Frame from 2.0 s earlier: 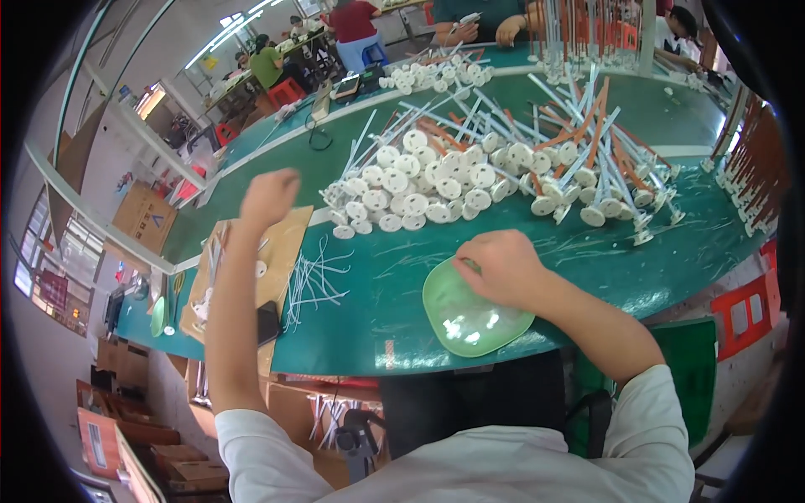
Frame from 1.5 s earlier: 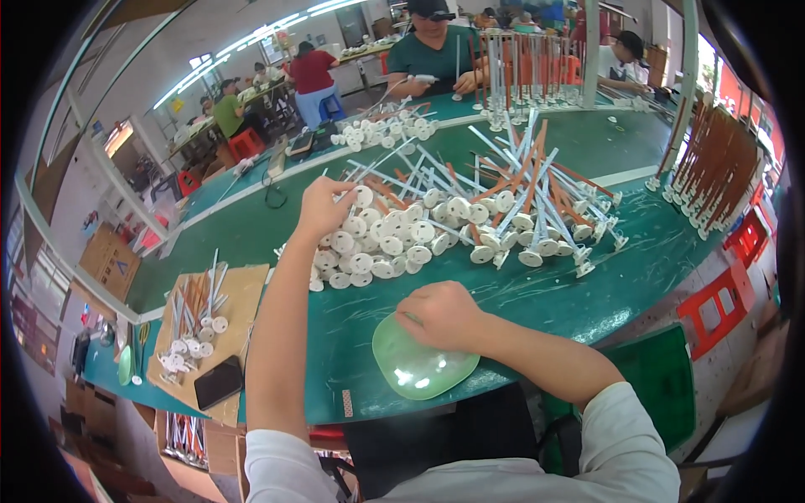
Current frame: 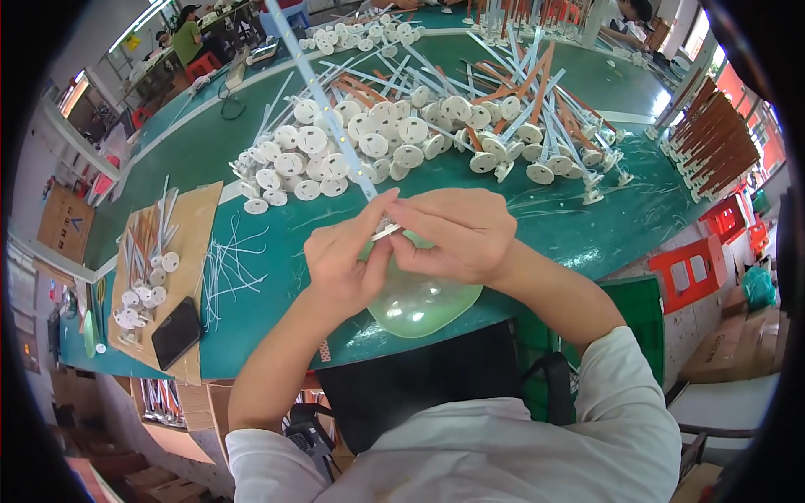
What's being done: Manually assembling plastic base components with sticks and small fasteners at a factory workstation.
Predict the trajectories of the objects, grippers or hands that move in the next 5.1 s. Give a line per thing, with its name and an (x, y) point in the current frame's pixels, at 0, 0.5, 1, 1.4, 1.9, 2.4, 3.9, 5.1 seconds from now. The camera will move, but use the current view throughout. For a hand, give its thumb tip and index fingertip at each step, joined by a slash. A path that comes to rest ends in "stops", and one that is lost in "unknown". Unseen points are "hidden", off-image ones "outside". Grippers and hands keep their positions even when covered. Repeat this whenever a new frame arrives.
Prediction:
LED strip with round white base: (386, 229) (377, 214) (331, 180) (348, 180) (350, 185) (354, 206) (374, 206) (165, 218)
small clear plastic tab: hidden hidden hidden hidden (397, 258) (392, 220) (390, 215) hidden
left hand: (385, 235)/(394, 186) (378, 217)/(388, 180) (345, 186)/(333, 144) (357, 197)/(348, 146) (363, 203)/(353, 149) (383, 220)/(371, 175) (372, 226)/(363, 169) (178, 202)/(183, 199)
right hand: (404, 228)/(396, 209) (400, 216)/(389, 202) (397, 275)/(386, 249) (417, 280)/(405, 271) (408, 246)/(406, 242) (403, 224)/(401, 224) (404, 216)/(403, 207) (401, 221)/(396, 205)

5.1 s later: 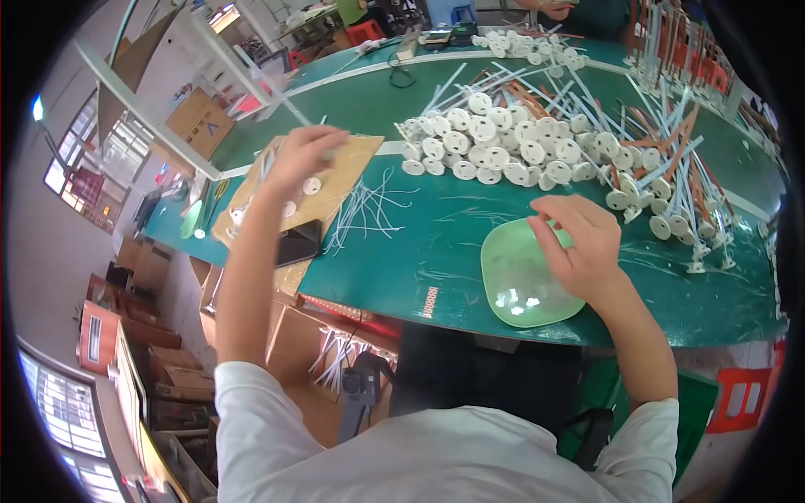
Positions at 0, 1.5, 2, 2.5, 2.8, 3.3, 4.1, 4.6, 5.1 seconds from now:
LED strip with round white base: hidden (395, 99) (517, 208) (514, 215) (508, 209) (494, 208) (487, 209) (470, 197) (505, 203)
left hand: (339, 139)/(344, 139) (389, 95)/(403, 91) (513, 217)/(523, 192) (512, 224)/(517, 204) (504, 207)/(518, 168) (500, 207)/(504, 159) (507, 220)/(510, 194) (503, 212)/(496, 181) (499, 214)/(506, 164)
right hand: (538, 222)/(540, 206) (522, 235)/(527, 232) (527, 216)/(537, 204) (525, 224)/(528, 212) (531, 215)/(530, 206) (533, 261)/(527, 249) (530, 227)/(532, 219) (527, 217)/(529, 210) (535, 217)/(538, 211)

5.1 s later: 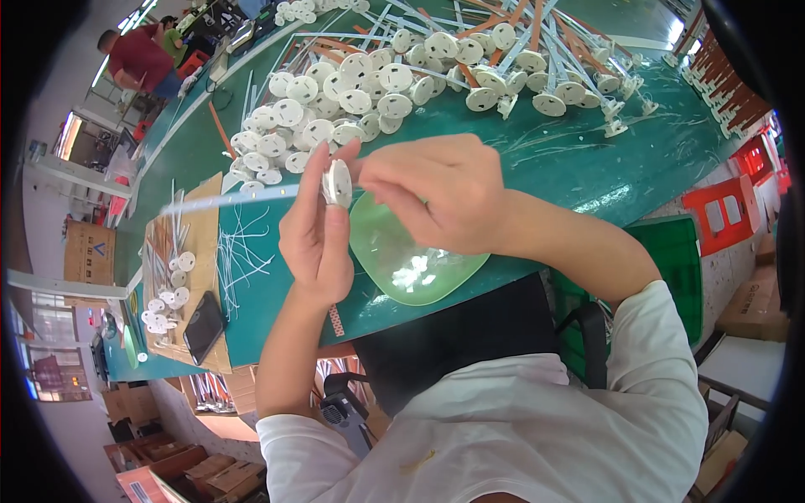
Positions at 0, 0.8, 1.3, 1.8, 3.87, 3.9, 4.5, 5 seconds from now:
LED strip with round white base: (337, 185) (342, 195) (205, 189) hidden hidden hidden hidden hidden
LED strip with round white base: hidden hidden hidden hidden (369, 167) (373, 169) (356, 168) (359, 180)
left hand: (336, 201)/(318, 140) (354, 218)/(334, 165) (215, 195)/(214, 170) (140, 310)/(125, 288) (348, 164)/(339, 130) (351, 167)/(347, 136) (356, 183)/(349, 155) (365, 190)/(349, 167)
right hand: (375, 182)/(371, 176) (375, 202)/(370, 198) (387, 189)/(382, 179) (379, 207)/(372, 201) (379, 180)/(369, 161) (380, 175)/(370, 156) (380, 174)/(363, 151) (387, 185)/(369, 173)

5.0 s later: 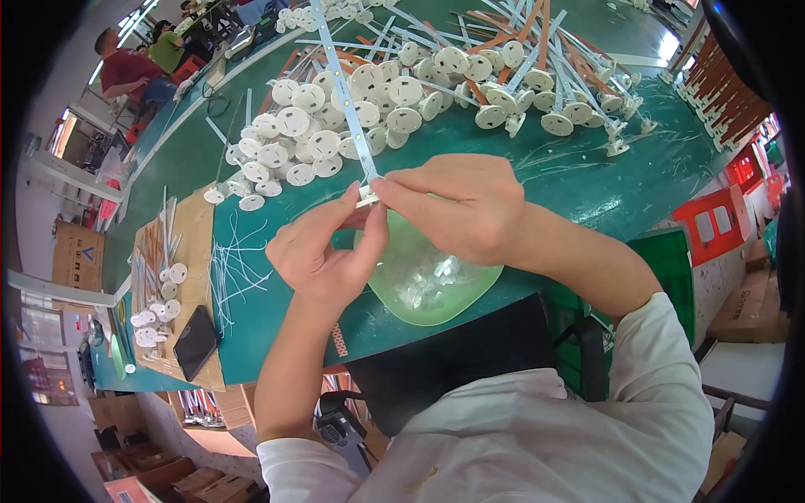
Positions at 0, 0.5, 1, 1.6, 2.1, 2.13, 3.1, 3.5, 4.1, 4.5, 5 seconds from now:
LED strip with round white base: (370, 196) (370, 199) (371, 202) (372, 187) (335, 147) (334, 145) (344, 158) (350, 163) (363, 168) stops
left hand: (373, 207)/(359, 182) (369, 210)/(362, 186) (370, 211)/(361, 189) (359, 202)/(371, 165) (325, 168)/(322, 139) (325, 166)/(322, 138) (335, 172)/(332, 139) (353, 177)/(340, 147) (357, 184)/(350, 153) (352, 184)/(347, 152) (349, 183)/(349, 151)
right hand: (400, 202)/(383, 189) (399, 205)/(386, 189) (400, 207)/(389, 192) (398, 187)/(381, 168) (398, 194)/(384, 178) (398, 209)/(383, 194) (410, 232)/(410, 230) (402, 187)/(391, 181) (402, 223)/(395, 221) (411, 193)/(404, 188) (398, 192)/(385, 186)

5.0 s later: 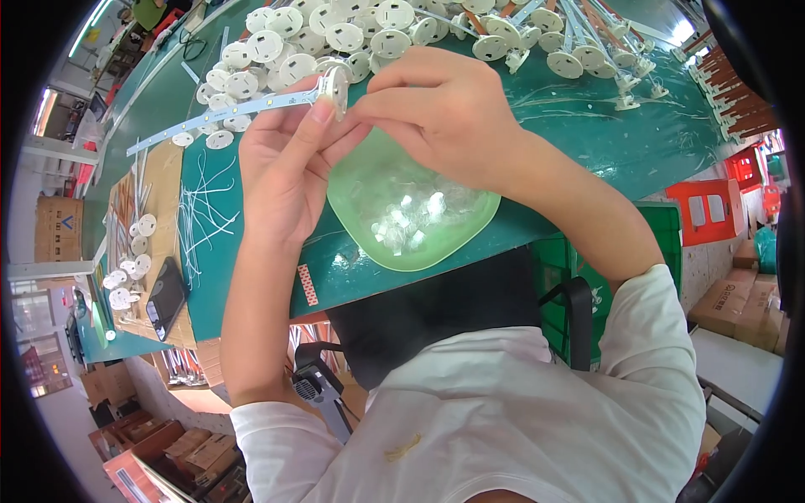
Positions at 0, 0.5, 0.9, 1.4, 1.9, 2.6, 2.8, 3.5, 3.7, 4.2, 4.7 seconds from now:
LED strip with round white base: (333, 92) (317, 93) (323, 107) (312, 106) (303, 79) hidden hidden hidden hidden hidden hidden
LED strip with round white base: (179, 139) (179, 139) (179, 139) (179, 139) (179, 139) (179, 139) (179, 139) (249, 47) (343, 70) (346, 109) (341, 107)
left hand: (320, 105)/(323, 74) (297, 110)/(301, 72) (309, 131)/(303, 86) (294, 130)/(291, 95) (308, 105)/(287, 76) (102, 264)/(90, 277) (128, 160)/(120, 179) (212, 43)/(266, 30) (324, 67)/(363, 47) (336, 121)/(354, 83) (337, 119)/(352, 86)
right hand: (377, 117)/(361, 109) (373, 98)/(367, 91) (367, 123)/(362, 110) (358, 123)/(357, 111) (368, 122)/(365, 106) (372, 152)/(361, 144) (375, 153)/(367, 147) (359, 121)/(357, 94) (369, 108)/(371, 74) (371, 114)/(367, 96) (375, 113)/(360, 99)

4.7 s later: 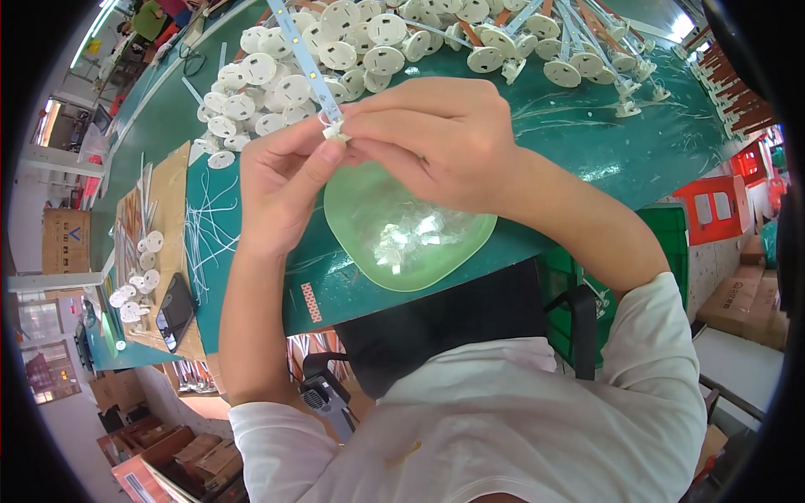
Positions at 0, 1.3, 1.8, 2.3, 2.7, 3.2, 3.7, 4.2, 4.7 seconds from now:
LED strip with round white base: (336, 131) (333, 107) (342, 110) (331, 113) (324, 116) (317, 121) (314, 130) stops
small clear plastic tab: hidden hidden (368, 167) (355, 153) (350, 177) (337, 128) (336, 141) (337, 140) (333, 147)
left hand: (332, 143)/(346, 107) (335, 109)/(339, 91) (333, 112)/(343, 94) (331, 120)/(327, 91) (321, 129)/(312, 92) (295, 145)/(301, 98) (278, 160)/(293, 99) (283, 159)/(298, 102) (276, 165)/(293, 103)
right hand: (369, 136)/(353, 125) (399, 192)/(393, 190) (391, 165)/(385, 159) (377, 161)/(365, 150) (369, 171)/(364, 163) (364, 120)/(351, 116) (363, 136)/(356, 131) (362, 134)/(355, 130) (357, 153)/(355, 135)

